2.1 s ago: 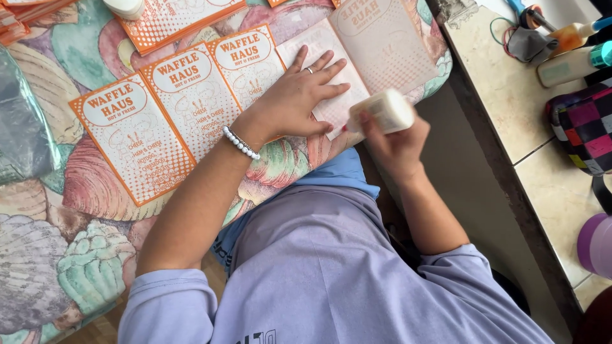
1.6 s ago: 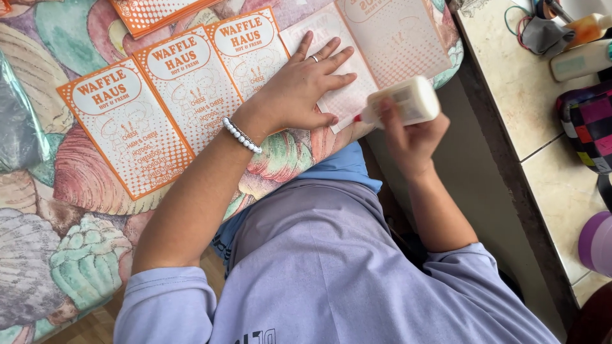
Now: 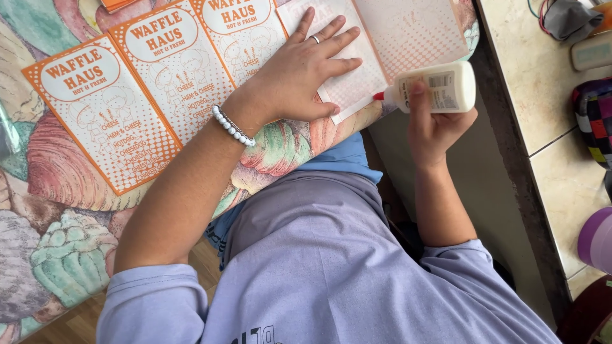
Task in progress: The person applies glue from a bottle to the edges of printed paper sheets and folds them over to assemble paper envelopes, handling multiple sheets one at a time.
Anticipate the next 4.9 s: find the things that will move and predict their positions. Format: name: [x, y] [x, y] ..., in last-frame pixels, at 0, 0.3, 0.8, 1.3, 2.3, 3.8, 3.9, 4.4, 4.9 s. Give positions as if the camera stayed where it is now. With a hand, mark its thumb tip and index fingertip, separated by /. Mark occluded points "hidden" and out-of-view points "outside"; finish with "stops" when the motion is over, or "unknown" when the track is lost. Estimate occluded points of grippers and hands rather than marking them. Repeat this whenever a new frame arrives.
white glue bottle with red tip: [432, 89] [446, 89] [525, 105] [511, 103] [395, 118] [400, 111] [373, 121] [415, 103] [425, 100]
orange and white printed paper sheet: [373, 46] [374, 49] [363, 52] [369, 53] [343, 55] [334, 67] stops
left hand: [333, 113]/[360, 65] [333, 113]/[359, 67] [351, 44]/outside [347, 26]/outside [313, 100]/[302, 67] [311, 131]/[297, 75] stops
right hand: [422, 80]/[424, 93] [441, 77]/[447, 90] [530, 100]/[535, 98] [516, 97]/[508, 102] [377, 122]/[393, 111] [378, 108]/[384, 120] [354, 120]/[364, 128] [398, 100]/[409, 107] [410, 96]/[419, 104]

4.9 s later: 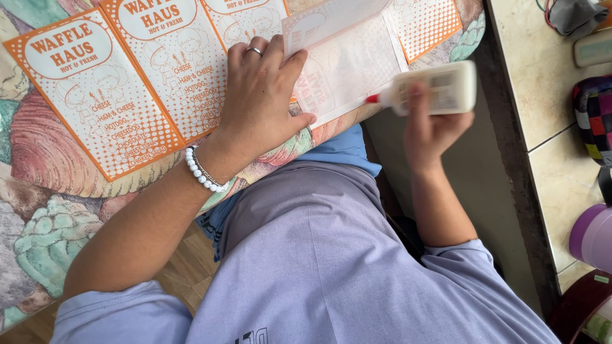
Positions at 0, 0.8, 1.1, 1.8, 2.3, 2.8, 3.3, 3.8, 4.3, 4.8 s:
white glue bottle with red tip: [430, 91] [483, 70] [490, 66] [569, 92] [555, 91] stops
orange and white printed paper sheet: [344, 54] [346, 57] [348, 60] [385, 79] [397, 69] [371, 126] [356, 129] [340, 132] [328, 130] [317, 129]
left hand: [314, 121]/[301, 62] [314, 119]/[303, 55] [313, 120]/[305, 59] [386, 62]/outside [379, 60]/[387, 37] [344, 111]/[333, 85] [324, 98]/[317, 97] [332, 111]/[329, 104] [300, 100]/[296, 100] [312, 139]/[254, 51]
right hand: [416, 84]/[424, 93] [473, 62]/[473, 67] [481, 56]/[482, 64] [571, 79]/[593, 95] [530, 100]/outside [377, 110]/[514, 34] [396, 96]/[515, 26] [358, 115]/[352, 100] [387, 99]/[392, 96] [340, 119]/[397, 23]

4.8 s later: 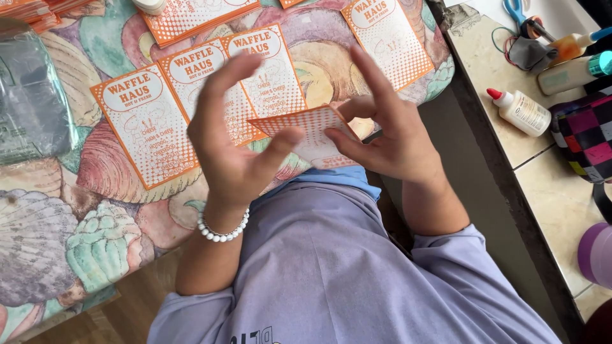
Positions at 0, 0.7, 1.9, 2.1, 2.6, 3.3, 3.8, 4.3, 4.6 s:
orange and white printed paper sheet: [311, 134] [334, 119] [338, 120] [342, 122] [344, 145] [335, 150] [346, 144] [372, 143] [399, 66]
left hand: [299, 126]/[261, 71] [264, 102]/[260, 95] [257, 114]/[257, 114] [263, 116]/[263, 118] [304, 160]/[302, 132] [316, 177]/[317, 143] [317, 177]/[314, 140] [337, 169]/[331, 143] [372, 133]/[359, 92]
right hand: [330, 129]/[359, 55] [400, 103]/[445, 68] [403, 99]/[440, 52] [408, 90]/[450, 52] [371, 109]/[367, 102] [338, 148]/[336, 121] [382, 132]/[382, 108] [367, 165]/[367, 154] [425, 71]/[413, 46]

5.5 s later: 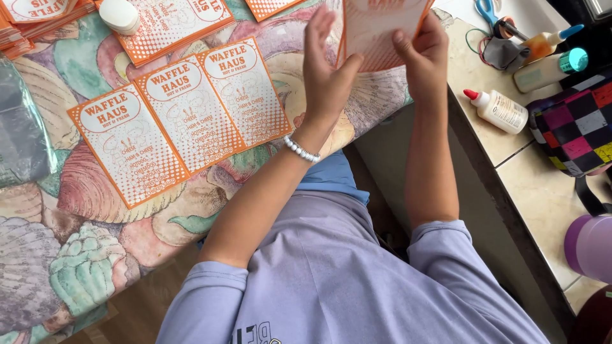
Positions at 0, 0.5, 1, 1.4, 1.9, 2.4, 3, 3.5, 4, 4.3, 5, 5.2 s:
white glue bottle with red tip: [501, 111] [501, 111] [501, 111] [501, 111] [501, 111] [501, 111] [503, 109] [541, 111] [413, 101] [308, 136] [300, 139] [331, 116]
orange and white printed paper sheet: [381, 31] [371, 48] stops
orange and white printed paper sheet: [245, 93] [245, 93] [245, 93] [244, 89] [290, 73] [273, 82] [281, 76] [285, 80] [274, 80] [267, 80] [259, 88] [260, 85]
left hand: [358, 55]/[325, 7] [345, 80]/[330, 47] [279, 133]/[282, 113] [285, 105]/[288, 92] [282, 91]/[309, 63] [259, 128]/[284, 110] [269, 130]/[290, 105] [279, 131]/[294, 93] [266, 133]/[274, 101] [265, 142]/[270, 105] stops
right hand: [393, 33]/[396, 14] [379, 39]/[389, 31] [303, 106]/[310, 89] [300, 108]/[306, 89] [326, 90]/[334, 70] [356, 84]/[358, 62] [499, 126]/[506, 98] [531, 110]/[565, 106] [410, 104]/[409, 91] [288, 141]/[303, 127] [286, 137]/[299, 129] [311, 115]/[326, 115]

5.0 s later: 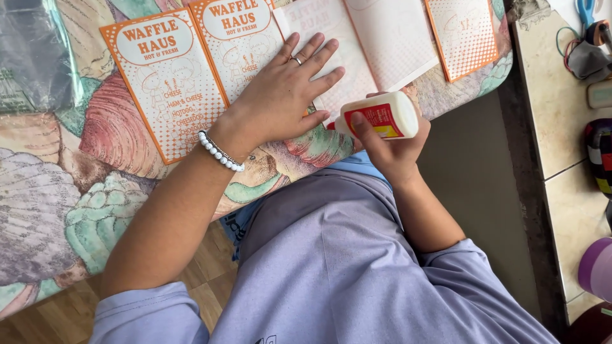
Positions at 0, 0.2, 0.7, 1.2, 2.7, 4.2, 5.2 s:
white glue bottle with red tip: [379, 118] [422, 97] [412, 99] [420, 97] [429, 96] [542, 94] [406, 106]
orange and white printed paper sheet: [359, 48] [362, 45] [363, 51] [363, 53] [367, 57] [359, 39] [357, 48]
left hand: [329, 115]/[343, 70] [329, 115]/[344, 71] [329, 115]/[344, 70] [328, 116]/[344, 71] [330, 115]/[344, 70] [316, 34]/[311, 23] [310, 55]/[309, 26]
right hand: [362, 112]/[376, 105] [399, 91]/[412, 95] [392, 92]/[405, 90] [403, 89]/[416, 90] [411, 88]/[415, 95] [510, 85]/[521, 80] [387, 98]/[397, 94]

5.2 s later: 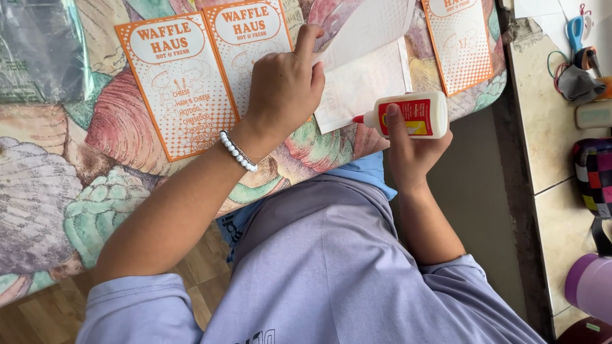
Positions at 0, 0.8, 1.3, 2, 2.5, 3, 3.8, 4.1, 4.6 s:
white glue bottle with red tip: [408, 116] [383, 125] [417, 115] [480, 91] [476, 94] [506, 93] [555, 134] [572, 130] [572, 130]
orange and white printed paper sheet: [361, 59] [361, 54] [361, 56] [362, 59] [361, 59] [371, 63] [383, 83] [416, 83] [419, 153]
left hand: [317, 63]/[318, 36] [317, 63]/[316, 29] [314, 63]/[312, 29] [314, 63]/[312, 29] [315, 63]/[317, 19] [320, 60]/[337, 30] [369, 74]/[375, 9] [388, 91]/[393, 70] [404, 147]/[393, 122]
right hand: [389, 107]/[399, 105] [367, 114]/[376, 115] [404, 102]/[412, 101] [466, 78]/[468, 85] [464, 79]/[467, 88] [502, 80]/[499, 89] [563, 131]/[587, 136] [551, 137]/outside [435, 134]/[538, 80]

